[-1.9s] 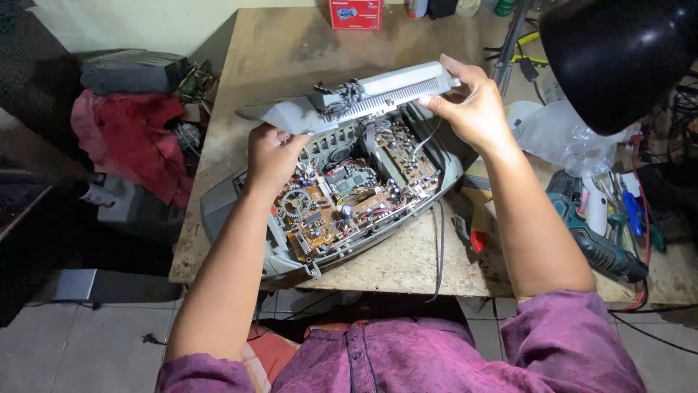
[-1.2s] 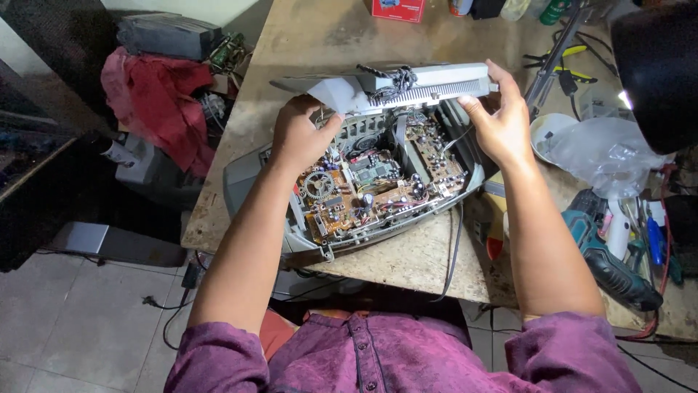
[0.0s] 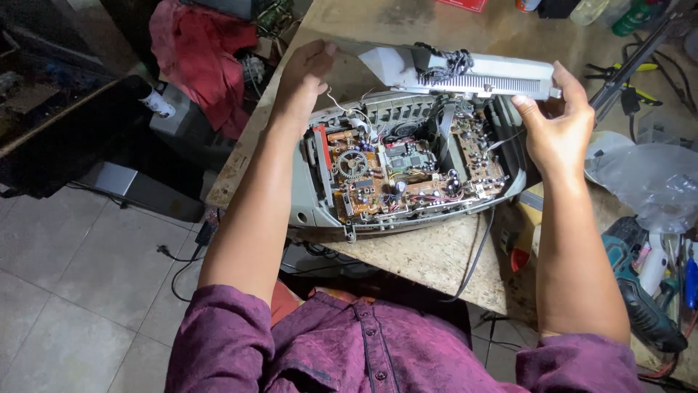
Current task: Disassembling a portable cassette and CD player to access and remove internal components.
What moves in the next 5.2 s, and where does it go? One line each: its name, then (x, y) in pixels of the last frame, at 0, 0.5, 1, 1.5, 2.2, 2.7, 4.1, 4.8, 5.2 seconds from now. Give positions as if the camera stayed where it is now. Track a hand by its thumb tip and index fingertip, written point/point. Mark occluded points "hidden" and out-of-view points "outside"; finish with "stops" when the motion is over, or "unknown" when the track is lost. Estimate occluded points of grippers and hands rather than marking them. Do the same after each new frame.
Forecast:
silver CD player top cover: (453, 72) (445, 78) (449, 81) (447, 85) (445, 86) (448, 94) stops
small grey plastic bracket: (507, 238) (507, 238) (507, 238) (507, 238) (507, 238) (507, 238) (507, 239) (476, 232) (450, 228)
left hand: (334, 49)/(343, 48) (330, 49)/(324, 40) (346, 53)/(336, 49) (343, 55)/(332, 42) (337, 55)/(332, 41) (285, 37)/(280, 22) (334, 72)/(332, 60) (321, 63)/(319, 51) (339, 86)/(334, 71)
right hand: (517, 94)/(556, 64) (517, 122)/(570, 73) (505, 130)/(562, 74) (496, 149)/(546, 93) (499, 159)/(552, 105) (474, 249)/(486, 236) (498, 240)/(513, 232) (493, 243)/(490, 237) (465, 231)/(458, 224)

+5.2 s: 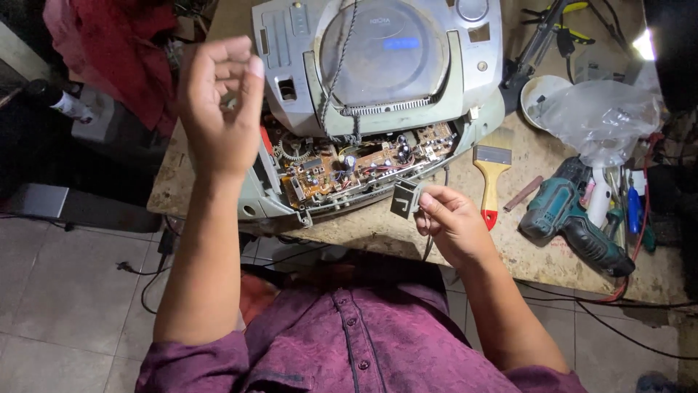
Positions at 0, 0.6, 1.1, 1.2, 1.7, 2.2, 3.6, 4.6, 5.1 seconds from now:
small grey plastic bracket: (407, 199) (331, 194) (307, 190) (311, 192) (300, 179) (292, 182) (286, 168) (285, 171) (279, 167)
left hand: (255, 64)/(246, 47) (324, 206)/(320, 173) (313, 211)/(304, 174) (313, 207)/(308, 174) (298, 195)/(298, 176) (306, 200)/(283, 162) (290, 181)/(278, 150) (288, 189)/(279, 159) (286, 180)/(270, 143)
right hand: (422, 199)/(415, 194) (350, 205)/(351, 199) (330, 199)/(323, 200) (326, 197)/(324, 199) (323, 190)/(320, 194) (343, 194)/(338, 187) (358, 208)/(354, 204) stops

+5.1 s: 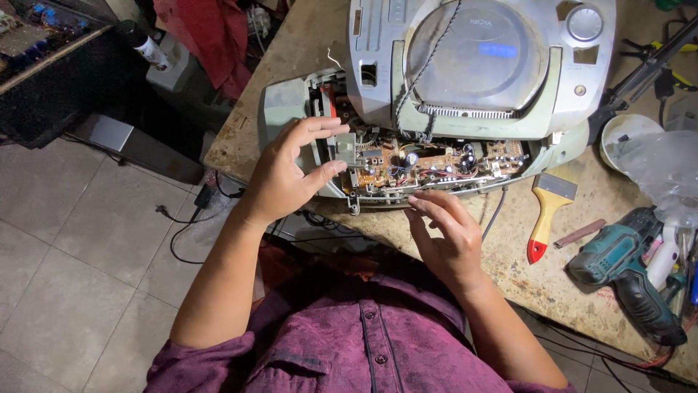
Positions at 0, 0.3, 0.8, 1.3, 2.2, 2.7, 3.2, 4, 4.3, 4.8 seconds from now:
small grey plastic bracket: (345, 148) (341, 131) (349, 159) (348, 162) (345, 165) (340, 151) (358, 162) (354, 155) (345, 141) (344, 144)
left hand: (347, 163)/(341, 124) (342, 150)/(323, 103) (350, 177)/(339, 123) (350, 180)/(343, 129) (345, 183)/(340, 138) (341, 169)/(337, 124) (348, 177)/(358, 131) (348, 163)/(345, 144) (340, 137)/(343, 135) (340, 140)/(344, 135)
right hand: (410, 209)/(408, 202) (415, 208)/(413, 201) (417, 206)/(415, 199) (415, 208)/(413, 201) (411, 212)/(408, 204) (409, 213)/(407, 203) (425, 187)/(418, 176) (375, 174)/(377, 141) (380, 179)/(383, 152) (383, 197)/(380, 179)

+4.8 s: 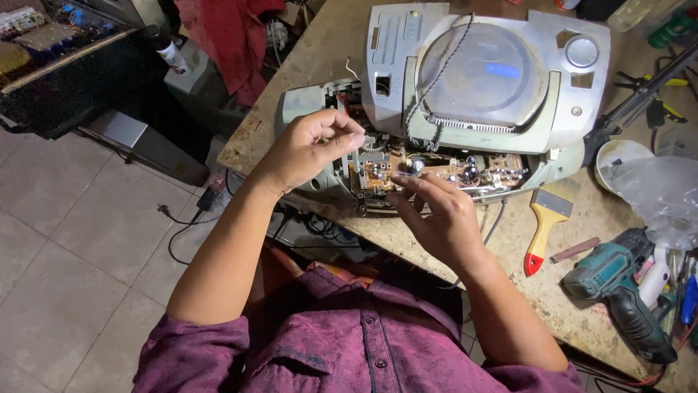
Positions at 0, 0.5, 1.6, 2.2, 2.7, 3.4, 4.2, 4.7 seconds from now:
small grey plastic bracket: (362, 143) (364, 161) (355, 171) (358, 163) (364, 159) (364, 156) (358, 155) (357, 154)
left hand: (360, 139)/(362, 135) (356, 168)/(358, 151) (352, 186)/(354, 126) (355, 176)/(359, 153) (362, 174)/(369, 140) (362, 169)/(357, 114) (359, 173)/(348, 115) (356, 171)/(354, 134)
right hand: (395, 196)/(393, 178) (402, 204)/(401, 186) (366, 188)/(368, 168) (430, 241)/(429, 231) (435, 241)/(434, 232) (427, 241)/(429, 230) stops

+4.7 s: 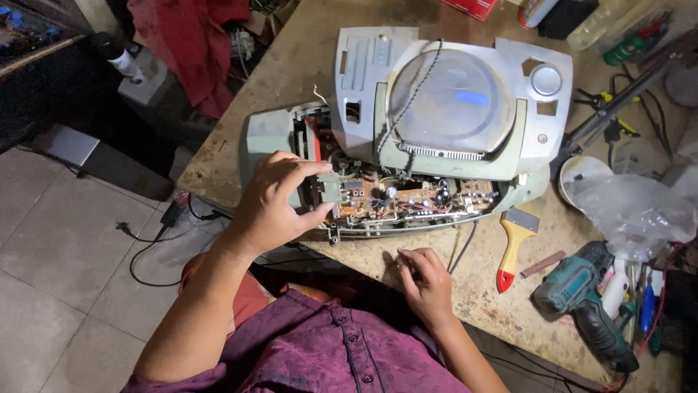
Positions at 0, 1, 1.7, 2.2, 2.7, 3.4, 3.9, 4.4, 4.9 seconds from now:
small grey plastic bracket: (329, 188) (329, 189) (326, 182) (328, 192) (301, 132) (293, 131) stops
left hand: (329, 204)/(326, 168) (324, 207)/(324, 152) (324, 196)/(331, 173) (325, 204)/(332, 185) (303, 142)/(286, 118) (296, 141)/(279, 118) stops
right hand: (402, 263)/(401, 252) (400, 260)/(399, 252) (399, 259)/(399, 251) (398, 259)/(398, 252) (334, 205)/(334, 203) (334, 204)/(337, 206) (332, 201)/(339, 209) (334, 199)/(337, 205) (330, 205)/(333, 196)

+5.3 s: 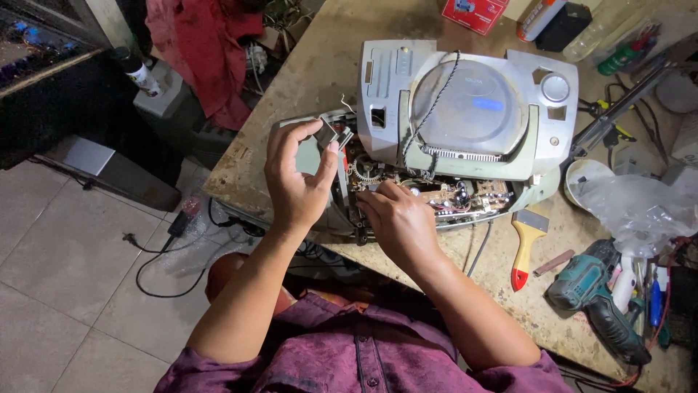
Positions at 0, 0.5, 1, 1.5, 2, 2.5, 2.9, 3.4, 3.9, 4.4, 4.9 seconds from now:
silver CD player top cover: (467, 111) (467, 111) (467, 111) (467, 111) (467, 111) (449, 111) (441, 110) (471, 101) (417, 100) (406, 97) (408, 92)
small grey plastic bracket: (332, 134) (324, 133) (329, 132) (331, 134) (337, 136) (354, 106) (357, 61) (400, 12) (318, 69) (320, 62) (314, 61)
left hand: (335, 144)/(319, 122) (327, 141)/(312, 121) (328, 144)/(314, 121) (331, 148)/(319, 129) (335, 149)/(324, 130) (353, 106)/(344, 92) (355, 49)/(351, 56) (392, 4)/(396, 13) (309, 62)/(314, 66) (307, 54)/(317, 63) (304, 51)/(303, 67)
right hand: (360, 205)/(360, 198) (367, 206)/(366, 197) (433, 235)/(434, 226) (482, 243)/(487, 235) (530, 220)/(541, 212) (578, 122)/(579, 116) (567, 119)/(562, 113) (585, 120)/(576, 126) (546, 63)/(536, 82) (554, 111)/(566, 113) (485, 143)/(496, 135)

